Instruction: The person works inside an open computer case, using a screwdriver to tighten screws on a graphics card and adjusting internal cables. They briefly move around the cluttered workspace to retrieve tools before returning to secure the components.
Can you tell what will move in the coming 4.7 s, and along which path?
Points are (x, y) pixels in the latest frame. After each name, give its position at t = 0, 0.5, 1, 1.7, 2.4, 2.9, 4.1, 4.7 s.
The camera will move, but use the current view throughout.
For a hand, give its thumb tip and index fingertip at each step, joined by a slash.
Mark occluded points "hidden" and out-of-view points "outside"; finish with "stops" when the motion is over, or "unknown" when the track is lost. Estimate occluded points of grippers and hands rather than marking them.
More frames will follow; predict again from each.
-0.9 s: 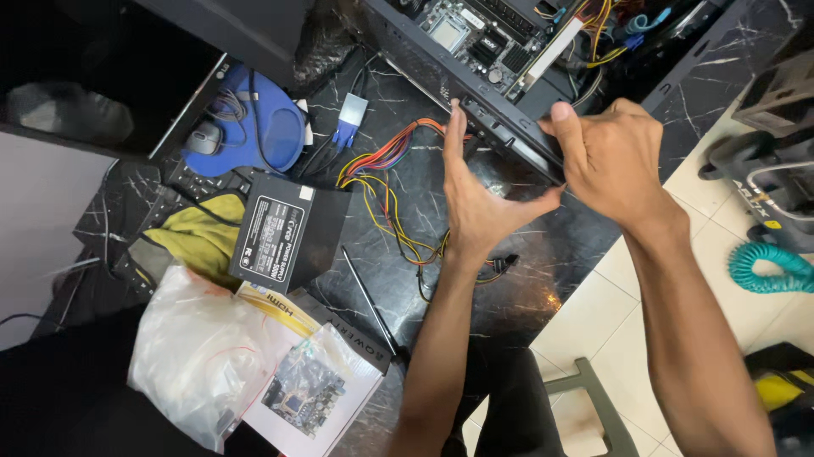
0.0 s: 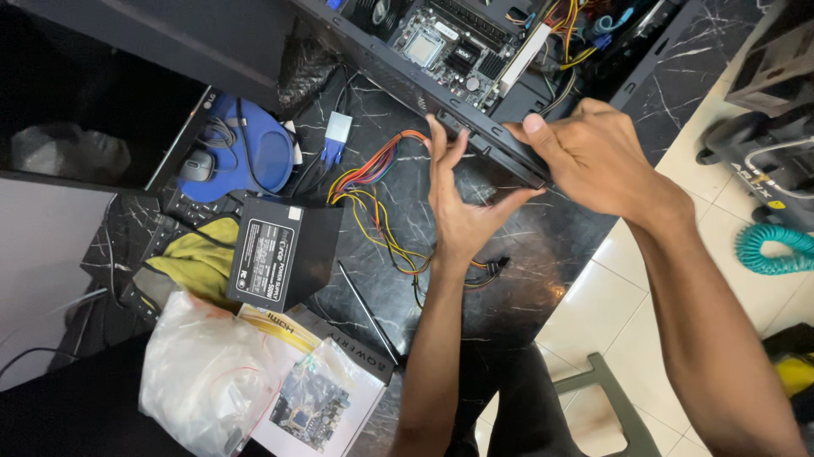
left hand: (537, 190)/(464, 133) (536, 189)/(502, 167) (533, 190)/(509, 169) (536, 189)/(515, 170) (540, 188)/(431, 116) (540, 190)/(429, 115) (541, 191)/(445, 124) (545, 193)/(458, 125)
right hand: (530, 125)/(497, 142) (530, 125)/(504, 151) (529, 125)/(501, 147) (525, 123)/(506, 153) (526, 123)/(494, 138) (525, 123)/(507, 155) (528, 122)/(496, 141) (527, 121)/(509, 145)

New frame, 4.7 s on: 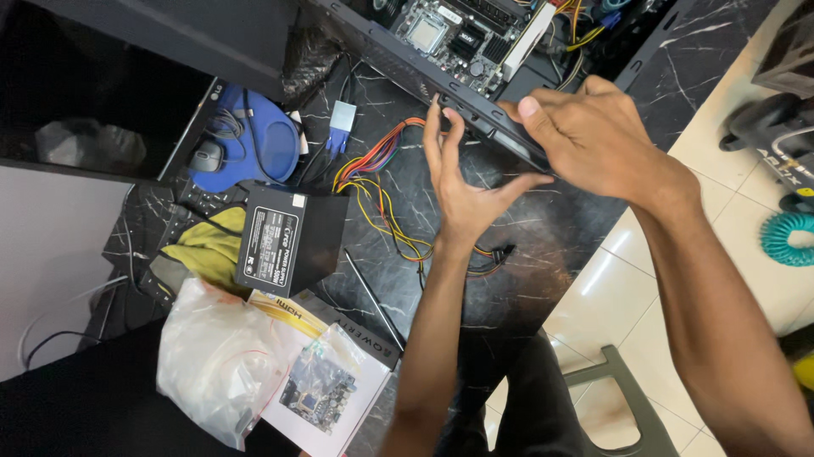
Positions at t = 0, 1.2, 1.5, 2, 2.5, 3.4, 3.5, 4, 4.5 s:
graphics card with silver heatsink: (528, 39) (528, 39) (528, 39) (528, 39) (528, 39) (500, 52) (503, 54) (510, 59) outside
left hand: (545, 179)/(455, 111) (496, 152)/(458, 135) (474, 141)/(448, 134) (446, 141)/(453, 128) (430, 141)/(464, 133) (487, 67)/(407, 87) (486, 84)/(411, 99) (473, 125)/(414, 117) outside
right hand: (524, 106)/(509, 132) (510, 119)/(507, 134) (515, 137)/(492, 124) (471, 92)/(462, 101) (452, 76)/(466, 105) (522, 10)/(508, 4) (523, 23)/(510, 17) (522, 35)/(514, 25) outside

